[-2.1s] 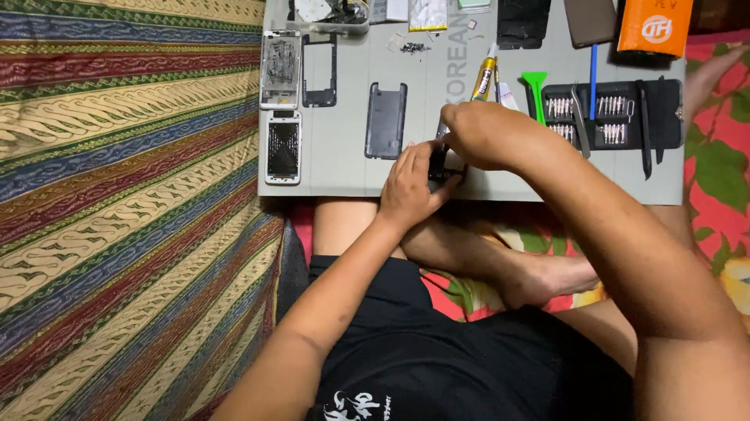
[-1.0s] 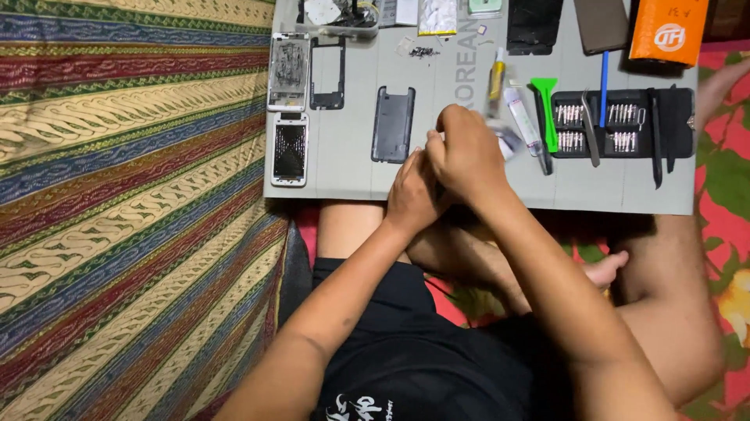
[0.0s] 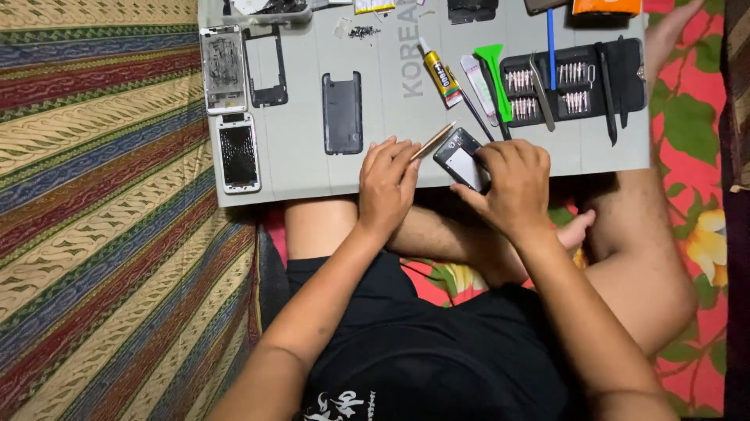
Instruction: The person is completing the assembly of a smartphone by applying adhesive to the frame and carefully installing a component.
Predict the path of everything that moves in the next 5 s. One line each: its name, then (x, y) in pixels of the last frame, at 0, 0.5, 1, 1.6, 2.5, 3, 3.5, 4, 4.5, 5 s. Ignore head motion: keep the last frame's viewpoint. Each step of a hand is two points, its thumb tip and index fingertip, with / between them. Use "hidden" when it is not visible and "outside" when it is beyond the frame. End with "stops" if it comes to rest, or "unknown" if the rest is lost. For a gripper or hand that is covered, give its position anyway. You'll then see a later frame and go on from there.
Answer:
black smartphone with open back: (464, 160) (420, 133) (419, 131) (417, 135) (417, 138) (418, 133) (422, 135) (416, 128) (420, 133) (421, 135)
gold precision screwdriver: (431, 143) (371, 134) (462, 104) (444, 109) (422, 104) (429, 97) (436, 102) (438, 100) (442, 115) (435, 114)
left hand: (418, 161)/(420, 146) (371, 147)/(369, 136) (420, 156)/(398, 110) (420, 155)/(399, 119) (417, 154)/(401, 118) (423, 112)/(427, 89) (444, 110)/(429, 105) (439, 112)/(426, 105) (409, 136)/(411, 123) (410, 133)/(412, 126)
right hand: (451, 180)/(478, 151) (411, 143)/(421, 100) (441, 117)/(452, 105) (426, 116)/(433, 111) (413, 119)/(419, 117) (425, 116)/(419, 111) (436, 109)/(434, 113) (430, 115)/(428, 119) (419, 113)/(425, 113) (416, 121)/(420, 119)

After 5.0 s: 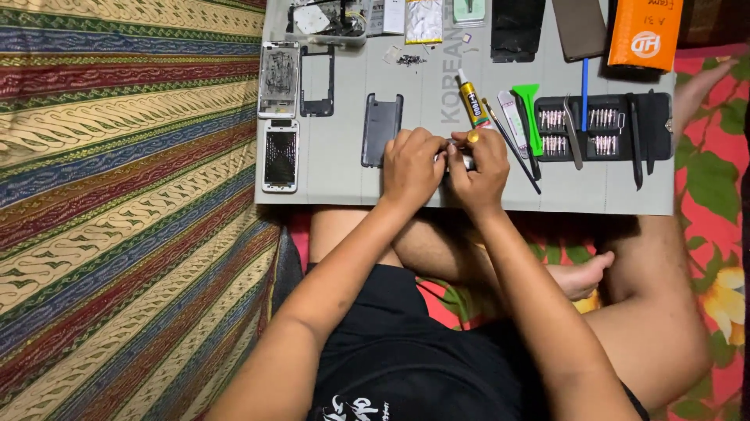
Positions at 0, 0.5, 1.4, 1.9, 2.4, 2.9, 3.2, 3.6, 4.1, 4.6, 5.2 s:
gold precision screwdriver: (468, 139) (465, 147) (476, 134) (473, 134) (468, 157) (471, 134) (474, 133) (487, 132) (515, 138) (519, 146) (522, 146)
left hand: (441, 155)/(443, 148) (444, 152)/(444, 148) (440, 153)/(443, 141) (443, 153)/(446, 145) (438, 153)/(442, 149) (439, 156)/(443, 150) (443, 152)/(446, 146) (443, 148)/(445, 146) (455, 158)/(452, 159) (443, 148)/(439, 149) (425, 151)/(425, 151)
right hand: (449, 144)/(453, 143) (445, 141)/(453, 146) (459, 136)/(466, 136) (451, 139)/(459, 134) (446, 139)/(451, 141) (446, 145)/(453, 128) (459, 150)/(461, 136) (473, 142)/(472, 131) (500, 133)/(506, 134) (502, 140)/(505, 143) (504, 142)/(506, 144)

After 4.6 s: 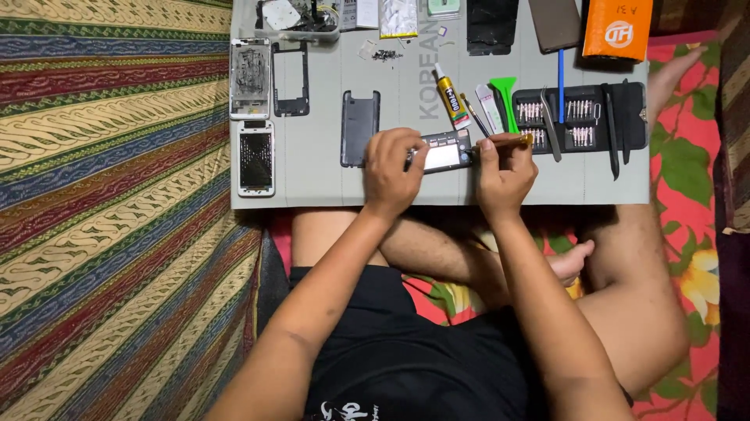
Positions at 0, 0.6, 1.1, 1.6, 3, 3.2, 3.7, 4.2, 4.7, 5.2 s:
gold precision screwdriver: (504, 143) (506, 143) (504, 144) (475, 147) (503, 131) (499, 131) (485, 113) (482, 110) (493, 84) (508, 83)
left hand: (427, 147)/(423, 148) (408, 150)/(408, 150) (432, 155)/(431, 154) (421, 179)/(404, 138) (416, 178)/(399, 136) (416, 178)/(399, 136) (415, 176)/(399, 136) (414, 176)/(398, 138) (412, 175)/(396, 134) (407, 181)/(400, 134)
right hand: (486, 137)/(489, 140) (489, 139)/(491, 142) (488, 140)/(490, 140) (454, 145)/(461, 145) (488, 122)/(488, 129) (484, 122)/(489, 130) (469, 121)/(474, 124) (466, 121)/(486, 126) (489, 93)/(503, 99) (488, 96)/(498, 84)

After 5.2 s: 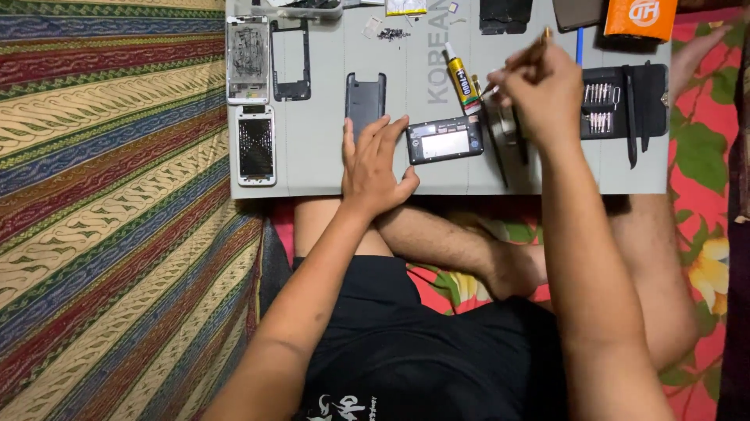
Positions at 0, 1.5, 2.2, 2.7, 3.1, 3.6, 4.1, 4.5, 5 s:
gold precision screwdriver: (519, 62) (528, 112) (515, 107) (507, 110) (510, 106) (502, 101) (505, 97) stops
left hand: (411, 168)/(403, 118) (413, 162)/(406, 121) (413, 162)/(406, 121) (414, 163)/(405, 122) (414, 163)/(405, 121) (412, 162)/(403, 121) (412, 173)/(426, 149) stops
right hand: (498, 77)/(509, 64) (507, 109)/(514, 115) (494, 108)/(507, 110) (489, 111)/(502, 111) (493, 110)/(506, 111) (493, 111)/(500, 110) (492, 104)/(502, 108) stops

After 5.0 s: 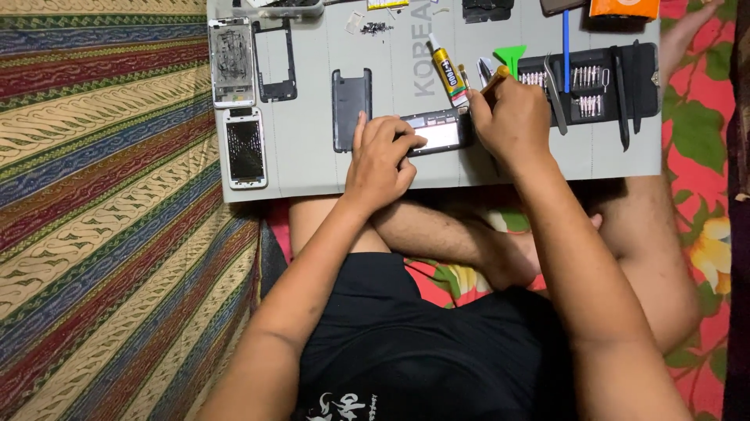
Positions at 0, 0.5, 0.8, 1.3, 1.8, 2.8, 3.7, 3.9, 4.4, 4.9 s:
gold precision screwdriver: (490, 84) (484, 88) (481, 88) (481, 103) (478, 106) (476, 104) (482, 104) (482, 105) (482, 110) (476, 116)
right hand: (476, 93)/(490, 100) (474, 103)/(487, 102) (474, 108)/(507, 39) (483, 81)/(496, 65) (479, 85)/(494, 91) (481, 82)/(490, 82) (489, 86)/(496, 79) (492, 94)/(498, 76) (500, 97)/(491, 72) (484, 99)/(498, 92)

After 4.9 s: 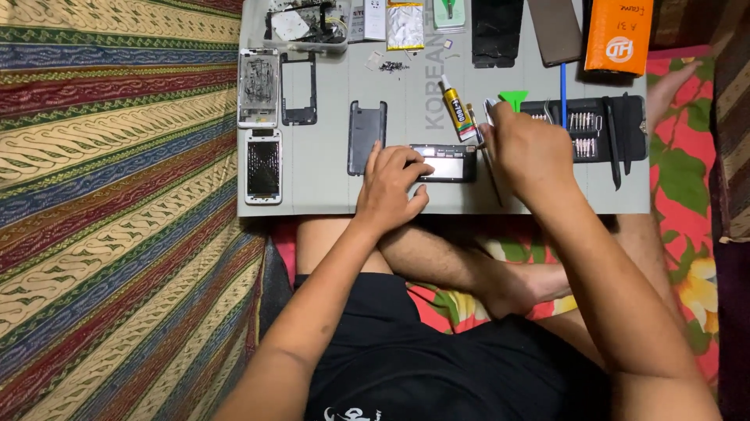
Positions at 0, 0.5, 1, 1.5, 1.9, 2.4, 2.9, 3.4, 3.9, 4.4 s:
gold precision screwdriver: (483, 145) (481, 141) (499, 126) (503, 131) (472, 152) (472, 156) (486, 158) (493, 165) (498, 166) (474, 168)
left hand: (423, 188)/(428, 174) (423, 188)/(428, 173) (422, 188)/(427, 172) (424, 188)/(427, 170) (430, 176)/(425, 165) (427, 170)/(423, 168) (428, 172)/(426, 169) (429, 164)/(427, 166) (417, 152)/(423, 148) (417, 182)/(410, 137)
right hand: (491, 130)/(504, 125) (490, 132)/(479, 104) (482, 138)/(488, 131) (489, 142)/(490, 125) (457, 153)/(466, 140) (463, 153)/(470, 142) (475, 153)/(484, 145) (482, 161)/(492, 152) (487, 164)/(497, 156) (462, 171)/(472, 167)

